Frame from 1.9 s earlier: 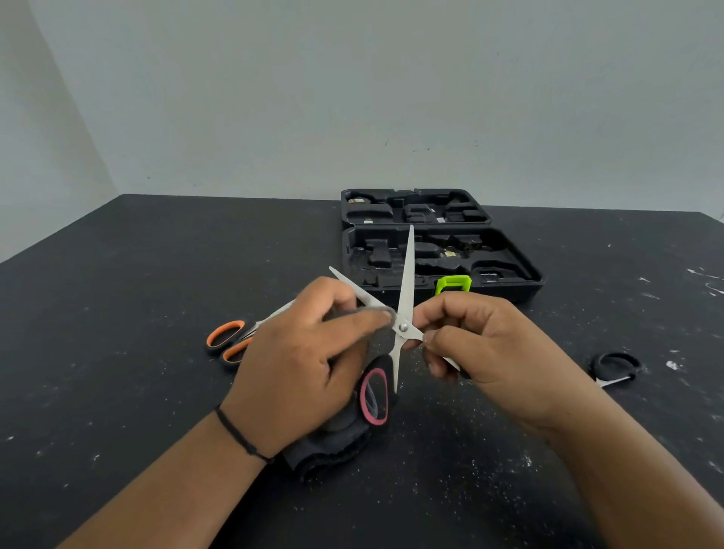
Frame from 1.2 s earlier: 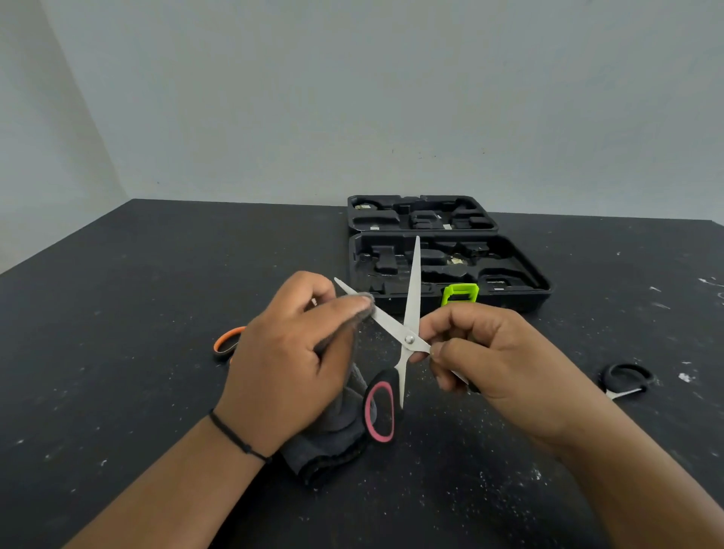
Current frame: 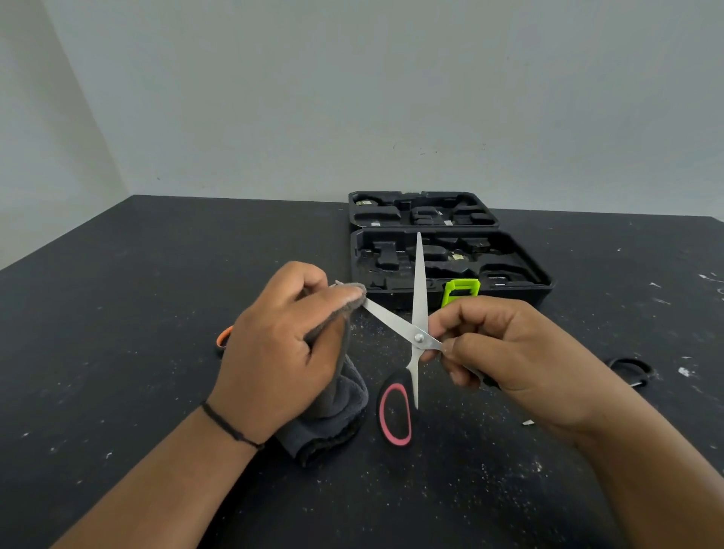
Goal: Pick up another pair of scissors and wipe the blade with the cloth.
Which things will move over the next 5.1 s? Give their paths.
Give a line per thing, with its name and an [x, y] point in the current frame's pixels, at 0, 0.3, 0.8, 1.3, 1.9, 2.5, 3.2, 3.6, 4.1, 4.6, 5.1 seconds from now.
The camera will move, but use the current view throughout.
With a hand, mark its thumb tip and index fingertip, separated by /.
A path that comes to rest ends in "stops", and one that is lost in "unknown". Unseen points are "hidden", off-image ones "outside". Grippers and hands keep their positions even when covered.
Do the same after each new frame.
pink and black handled scissors: [420, 337] [425, 330] [413, 328] [430, 338] [417, 328] [414, 334] [429, 320] [388, 300] [322, 272] [314, 265] [356, 336]
gray cloth: [334, 396] [325, 379] [358, 407] [326, 389] [352, 431] [313, 361] [334, 390] [360, 388] [329, 383] [393, 378] [428, 369]
left hand: [340, 299]/[355, 284] [308, 285]/[317, 260] [368, 328]/[389, 312] [327, 296]/[340, 293] [394, 336]/[406, 309] [294, 279]/[306, 258] [340, 308]/[350, 294] [391, 304]/[404, 313] [345, 277]/[358, 292] [332, 268]/[344, 285] [369, 351]/[360, 364]
right hand: [439, 346]/[416, 355] [442, 331]/[423, 339] [429, 347]/[419, 361] [446, 346]/[420, 358] [435, 343]/[417, 333] [433, 354]/[413, 340] [445, 331]/[426, 323] [390, 331]/[380, 323] [386, 326]/[375, 323] [414, 307]/[412, 307] [415, 311]/[402, 288]

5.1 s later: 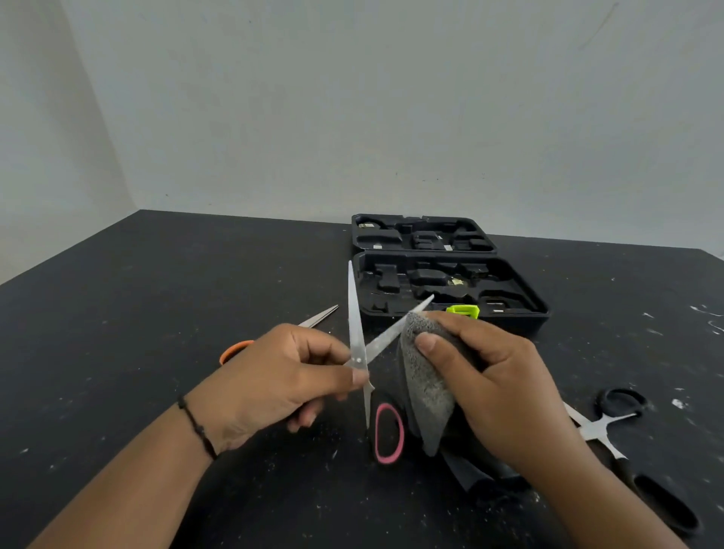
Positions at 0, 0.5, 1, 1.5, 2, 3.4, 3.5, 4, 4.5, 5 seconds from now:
pink and black handled scissors: [360, 360] [353, 353] [368, 363] [372, 367] [374, 365] [373, 360] [374, 362] [373, 360] [375, 363] [380, 362]
gray cloth: [430, 396] [419, 391] [385, 376] [405, 362] [403, 381] [396, 374] [384, 367] [387, 360] [391, 373] [417, 336]
left hand: [372, 375]/[363, 389] [365, 364]/[346, 368] [376, 371]/[365, 376] [380, 373]/[366, 378] [380, 373]/[365, 378] [379, 366]/[364, 375] [381, 368]/[367, 376] [379, 368]/[365, 375] [382, 370]/[369, 376] [387, 374]/[379, 379]
right hand: [418, 338]/[406, 315] [408, 358]/[387, 335] [394, 374]/[381, 361] [410, 361]/[396, 350] [410, 357]/[395, 345] [403, 363]/[387, 349] [393, 370]/[376, 358] [397, 369]/[383, 367] [400, 371]/[388, 365] [424, 344]/[411, 333]

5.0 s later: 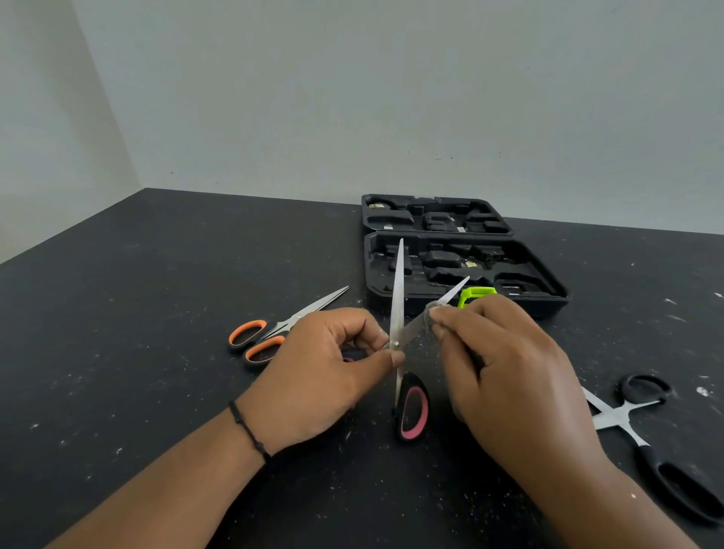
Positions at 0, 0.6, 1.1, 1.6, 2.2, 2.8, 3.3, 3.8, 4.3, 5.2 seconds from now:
pink and black handled scissors: [396, 343] [399, 337] [395, 335] [398, 338] [403, 348] [402, 345] [395, 338] [389, 335] [393, 338] [382, 324]
gray cloth: [436, 317] [441, 301] [428, 303] [431, 307] [472, 355] [494, 345] [422, 309] [467, 354] [526, 462] [470, 419]
left hand: [403, 356]/[394, 360] [407, 348]/[401, 356] [403, 346]/[397, 354] [405, 348]/[400, 357] [409, 356]/[400, 362] [408, 353]/[400, 361] [402, 346]/[392, 353] [397, 342]/[390, 349] [399, 345]/[395, 354] [389, 338]/[369, 348]
right hand: [443, 325]/[428, 313] [443, 320]/[430, 307] [440, 328]/[424, 302] [438, 328]/[422, 304] [473, 300]/[459, 276] [509, 281]/[499, 262] [435, 330]/[419, 310] [451, 281]/[436, 276] [431, 336]/[410, 323] [405, 330]/[388, 317]

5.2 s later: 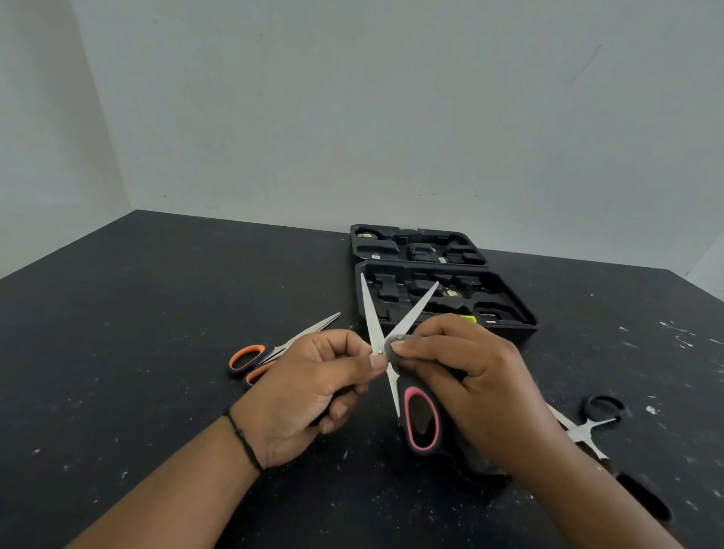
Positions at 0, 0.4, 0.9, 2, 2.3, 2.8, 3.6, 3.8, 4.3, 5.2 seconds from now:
pink and black handled scissors: [381, 351] [385, 358] [388, 341] [430, 337] [432, 338] [414, 345] [408, 356] stops
gray cloth: [458, 436] [475, 378] [400, 416] [323, 388] [351, 414] [365, 435] [359, 448] stops
left hand: [388, 364]/[369, 373] [395, 373]/[376, 380] [392, 354]/[401, 364] [327, 315]/[288, 278] [378, 344]/[379, 319] [393, 349]/[388, 326] [392, 346]/[385, 346] [390, 349]/[383, 352] [386, 352]/[386, 348] [386, 342]/[387, 340]
right hand: [400, 356]/[385, 345] [458, 294]/[447, 281] [404, 327]/[406, 327] [433, 349]/[426, 352] [436, 345]/[422, 354] [417, 352]/[404, 364] [416, 360]/[404, 373] [413, 361]/[403, 377] [411, 363]/[401, 377] [411, 369]/[401, 381]

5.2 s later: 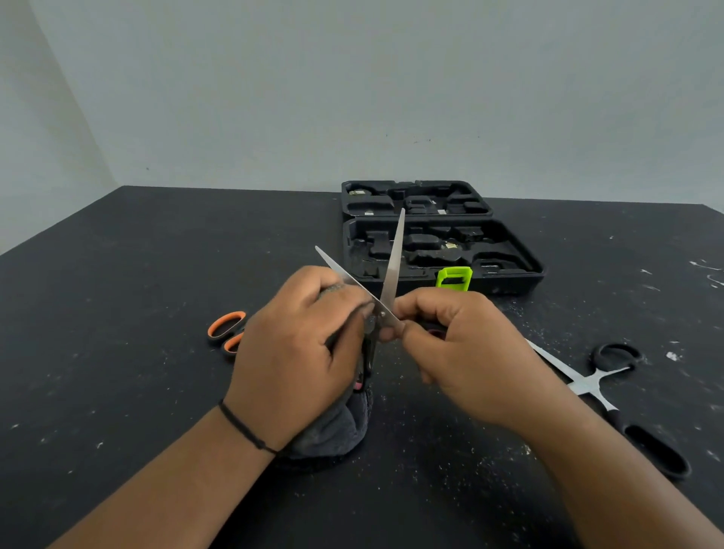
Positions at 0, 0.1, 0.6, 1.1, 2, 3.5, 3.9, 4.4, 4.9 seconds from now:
gray cloth: [339, 413] [340, 409] [337, 396] [330, 386] [331, 393] [329, 412] [334, 411] [325, 385] [322, 386]
left hand: [360, 297]/[364, 296] [361, 298]/[363, 294] [354, 287]/[352, 285] [343, 282]/[346, 281] [344, 287]/[349, 282] [352, 298]/[357, 288] [360, 300]/[362, 295] [328, 280]/[333, 279] [325, 279]/[330, 278]

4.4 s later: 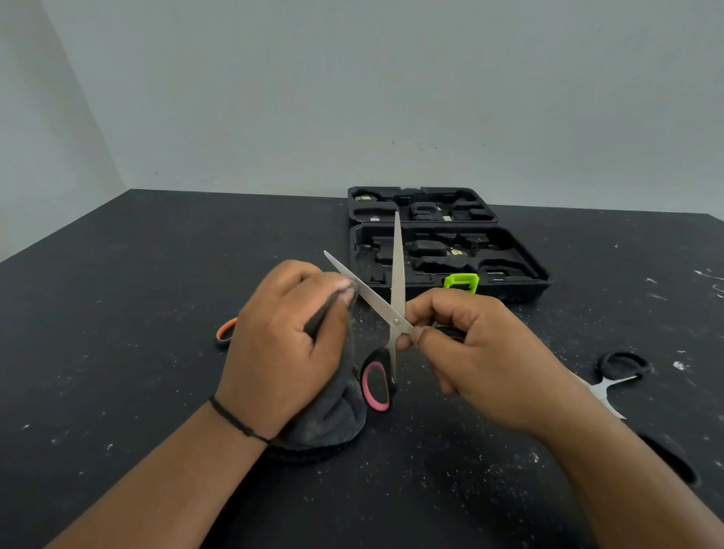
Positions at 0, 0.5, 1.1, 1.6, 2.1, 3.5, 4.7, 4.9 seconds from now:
pink and black handled scissors: [397, 323] [400, 326] [399, 328] [398, 333] [399, 332] [401, 317] [402, 317] [408, 310]
gray cloth: [334, 391] [331, 391] [330, 380] [317, 374] [318, 377] [315, 367] [304, 373] [297, 362]
left hand: [338, 285]/[342, 285] [335, 285]/[340, 284] [332, 280]/[334, 279] [315, 271]/[319, 272] [320, 273]/[324, 276] [319, 269]/[316, 263] [304, 280]/[310, 280] [286, 263]/[289, 262]
right hand: [410, 327]/[396, 342] [405, 329]/[395, 343] [410, 334]/[402, 352] [405, 338]/[396, 357] [408, 338]/[399, 358] [411, 327]/[411, 341] [426, 338]/[407, 346] [419, 315]/[401, 333]

